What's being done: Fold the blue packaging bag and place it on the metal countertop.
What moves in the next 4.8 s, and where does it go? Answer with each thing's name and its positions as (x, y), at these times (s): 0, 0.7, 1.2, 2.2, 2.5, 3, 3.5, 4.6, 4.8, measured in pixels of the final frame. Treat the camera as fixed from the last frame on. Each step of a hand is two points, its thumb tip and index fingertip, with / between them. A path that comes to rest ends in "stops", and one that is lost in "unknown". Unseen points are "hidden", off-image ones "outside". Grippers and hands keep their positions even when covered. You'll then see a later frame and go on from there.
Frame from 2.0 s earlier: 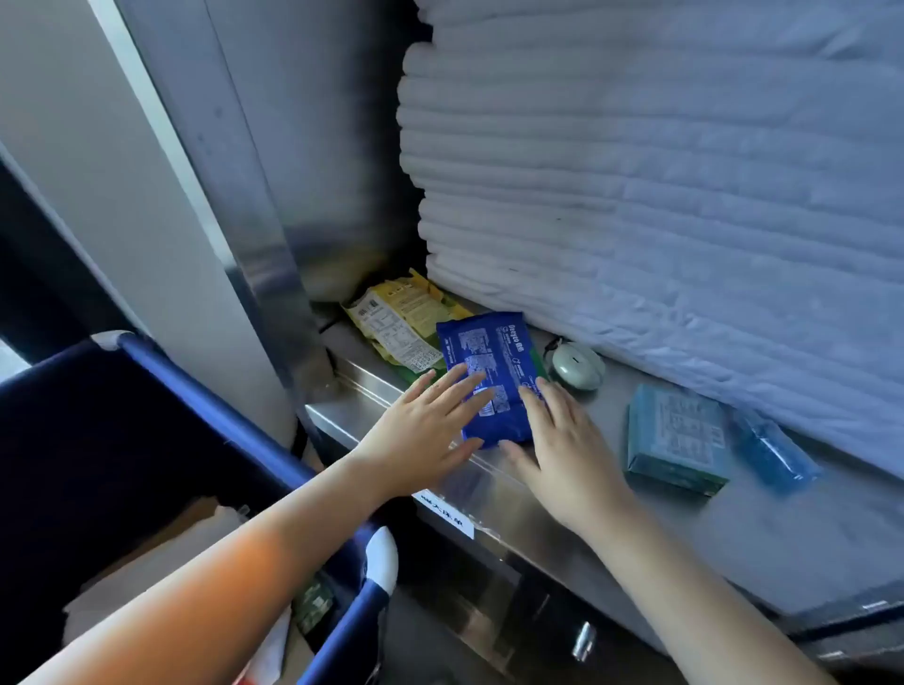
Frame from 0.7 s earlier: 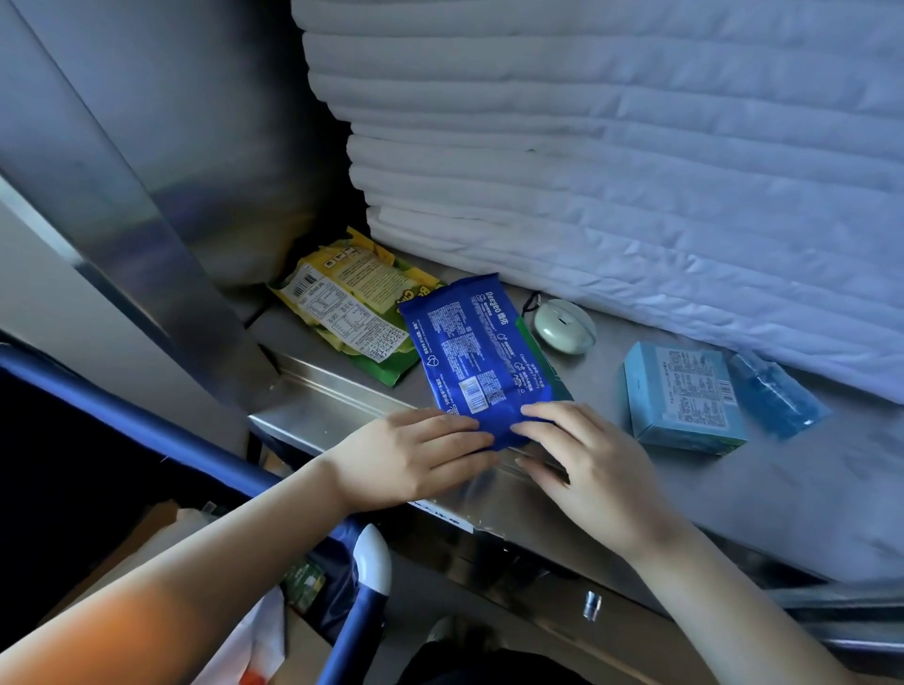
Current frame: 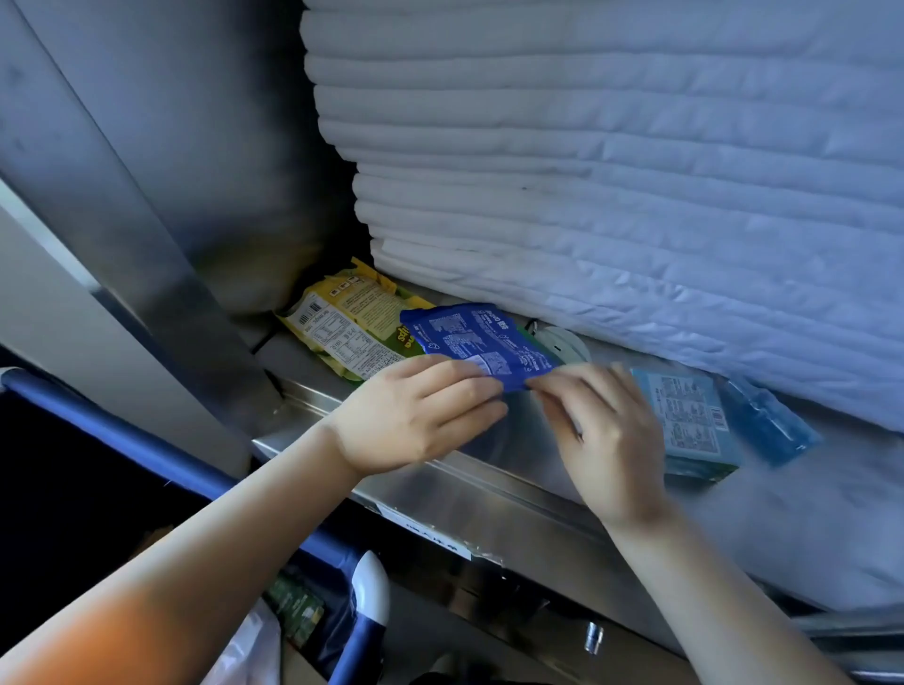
blue wet wipes pack: (477, 346) (509, 344) (452, 335) (440, 382) (459, 395) (453, 396) (469, 393) (477, 388) (478, 388)
left hand: (483, 399)/(498, 396) (494, 304)/(507, 279) (413, 315)/(424, 302) (451, 407)/(437, 352) (451, 408)/(448, 348) (464, 446)/(436, 378) (457, 418)/(437, 347) (360, 400)/(373, 378) (349, 396)/(374, 378)
right hand: (544, 378)/(537, 375) (568, 239)/(546, 240) (423, 403)/(472, 318) (470, 424)/(478, 382) (488, 390)/(465, 356) (471, 408)/(466, 357) (495, 408)/(486, 367) (465, 429)/(460, 380) (466, 429)/(457, 379)

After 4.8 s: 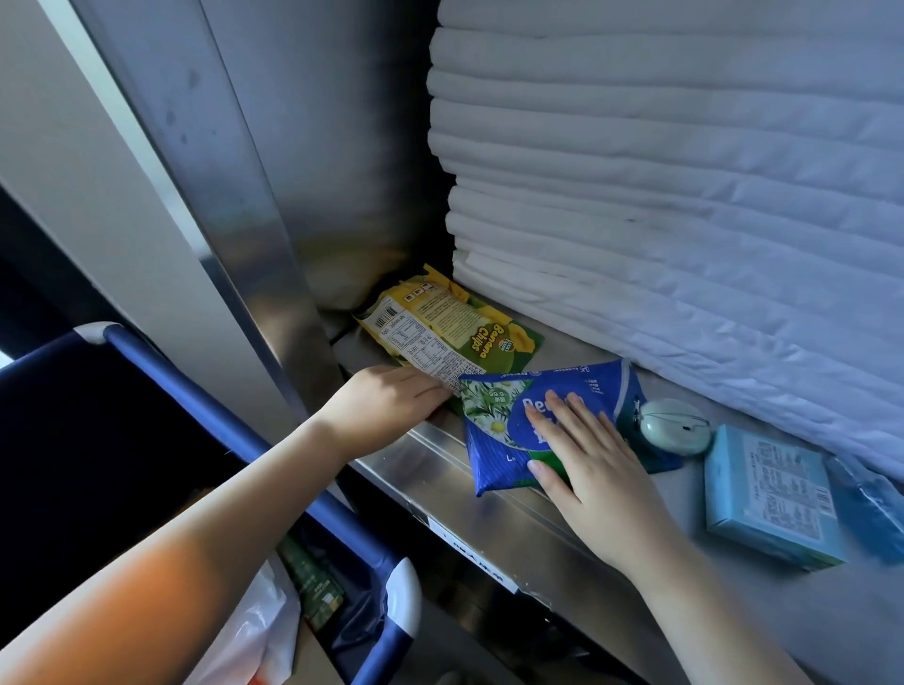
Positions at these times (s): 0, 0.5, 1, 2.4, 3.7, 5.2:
blue wet wipes pack: (554, 421) (557, 423) (559, 424) (583, 434) (583, 434) (581, 391)
green banana chips bag: (445, 333) (452, 325) (462, 308) (639, 262) (531, 371) (474, 380)
left hand: (415, 403)/(442, 389) (435, 370)/(446, 366) (444, 318)/(448, 316) (529, 322)/(582, 292) (473, 438)/(515, 399) (512, 423)/(509, 366)
right hand: (532, 459)/(526, 405) (531, 459)/(526, 404) (532, 459)/(530, 401) (624, 208)/(617, 196) (538, 430)/(556, 363) (567, 436)/(576, 364)

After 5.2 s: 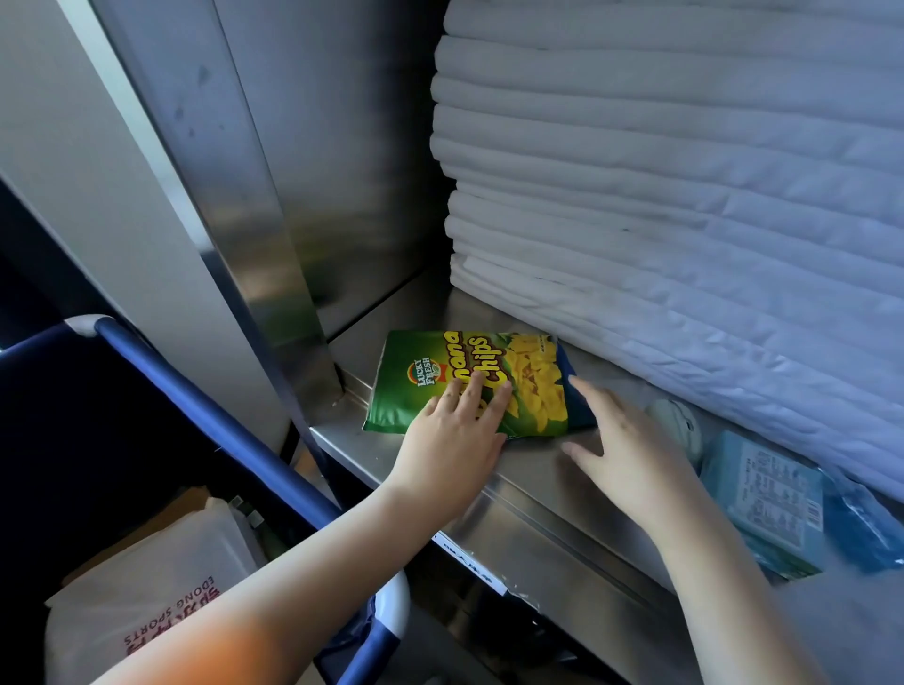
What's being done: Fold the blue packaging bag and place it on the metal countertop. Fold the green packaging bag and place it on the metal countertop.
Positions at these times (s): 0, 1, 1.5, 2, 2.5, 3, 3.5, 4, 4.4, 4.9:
blue wet wipes pack: (573, 395) hidden hidden hidden hidden (424, 395) stops
green banana chips bag: (469, 381) (456, 373) (418, 346) (416, 333) (404, 317) (410, 330) stops
small round pale green case: (677, 429) (677, 429) (677, 429) (677, 429) (677, 429) (652, 423) (629, 418) (558, 407) (569, 402) (567, 387)
left hand: (505, 426)/(504, 370) (459, 447)/(472, 402) (452, 399)/(454, 344) (438, 393)/(448, 348) (432, 373)/(438, 329) (559, 423)/(564, 364) (552, 419)/(552, 370) (547, 422)/(538, 389) (557, 411)/(557, 385) (549, 407)/(557, 345)
right hand: (559, 440)/(569, 370) (530, 414)/(521, 381) (496, 387)/(485, 337) (466, 387)/(470, 340) (460, 360)/(452, 319) (627, 448)/(639, 405) (624, 448)/(626, 397) (570, 428)/(566, 401) (592, 431)/(580, 393) (594, 426)/(592, 385)

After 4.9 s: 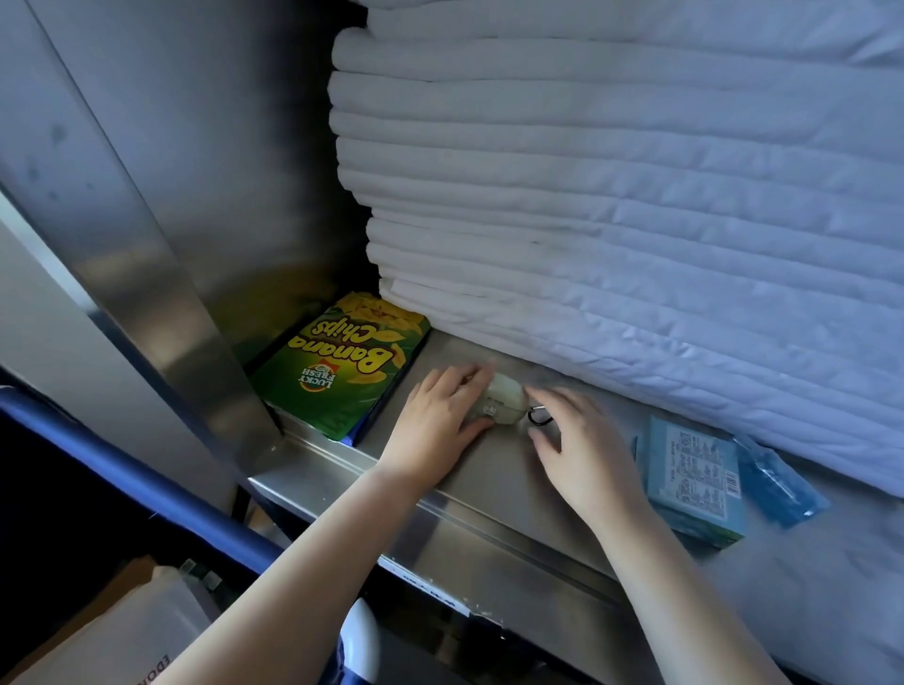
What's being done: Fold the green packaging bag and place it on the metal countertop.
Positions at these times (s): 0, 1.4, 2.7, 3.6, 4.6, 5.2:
small round pale green case: (500, 398) (445, 343) stops
small light blue box: (691, 480) (691, 480) (551, 409) (541, 398) (560, 417) (549, 419)
left hand: (489, 419)/(490, 357) (438, 417)/(437, 388) (437, 428)/(436, 395) (462, 433)/(461, 374) (541, 443)/(541, 367) (536, 437)/(528, 369)
right hand: (533, 431)/(527, 392) (448, 363)/(476, 352) (590, 452)/(589, 404) (530, 428)/(547, 386) (598, 415)/(602, 386) (590, 416)/(587, 388)

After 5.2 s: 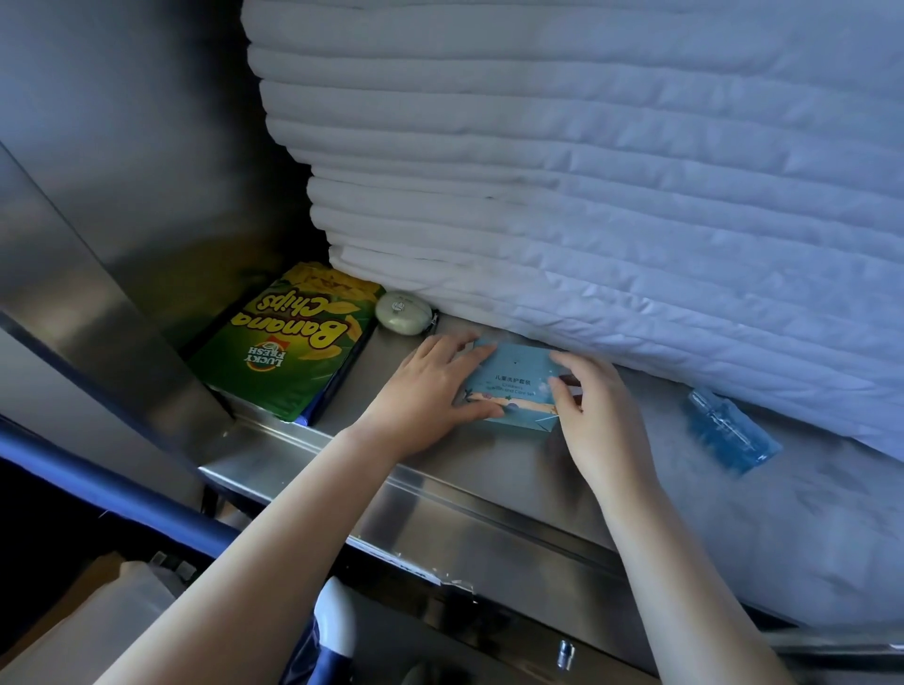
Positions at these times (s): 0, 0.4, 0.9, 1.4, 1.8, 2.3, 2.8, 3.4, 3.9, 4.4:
small light blue box: (513, 384) (494, 365) (472, 341) stops
small blue spray bottle: (733, 431) (733, 431) (733, 431) (733, 431) (675, 411) (540, 390) (576, 379) (603, 375) (609, 374) (614, 371)
left hand: (500, 403)/(489, 334) (435, 399)/(431, 362) (427, 401)/(426, 392) (552, 434)/(565, 407) (529, 437)/(545, 413) (511, 426)/(526, 403) stops
right hand: (553, 378)/(550, 350) (519, 398)/(511, 372) (491, 371)/(497, 337) (680, 440)/(731, 404) (684, 427)/(701, 405) (563, 383)/(570, 361) (559, 391)/(574, 360) (581, 392)/(605, 357) (612, 391)/(598, 371) (598, 389)/(617, 356)

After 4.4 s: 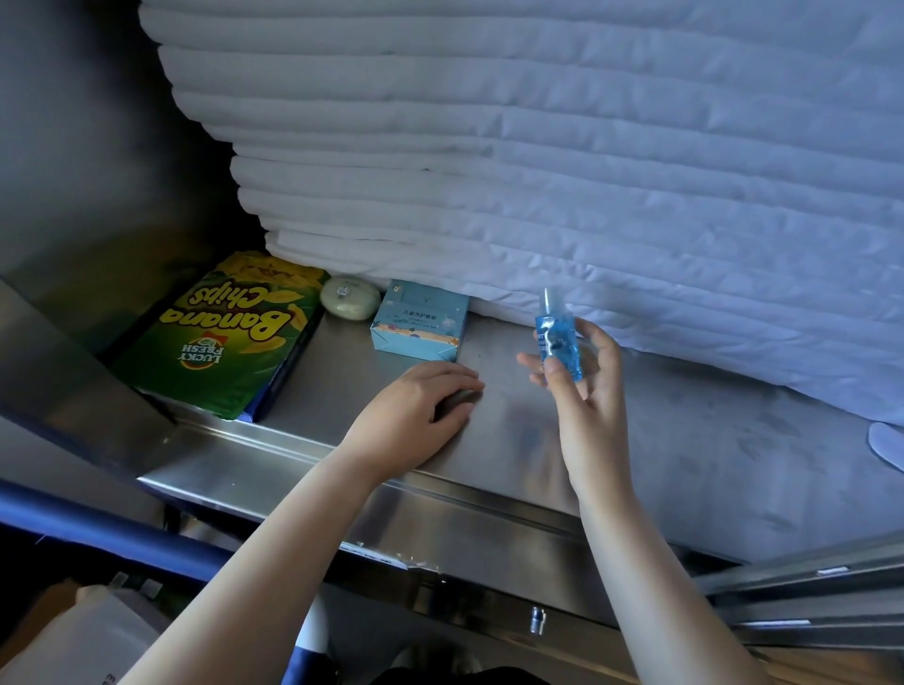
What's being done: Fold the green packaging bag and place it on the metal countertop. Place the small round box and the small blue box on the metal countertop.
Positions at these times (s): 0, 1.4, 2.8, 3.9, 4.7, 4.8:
small blue spray bottle: (558, 338) (541, 345) (483, 313) (483, 313) hidden hidden
left hand: (469, 402)/(481, 381) (464, 400)/(479, 385) (448, 406)/(467, 385) outside/(689, 606) unknown
right hand: (548, 358)/(565, 324) (531, 360)/(548, 332) (485, 354)/(505, 325) outside unknown

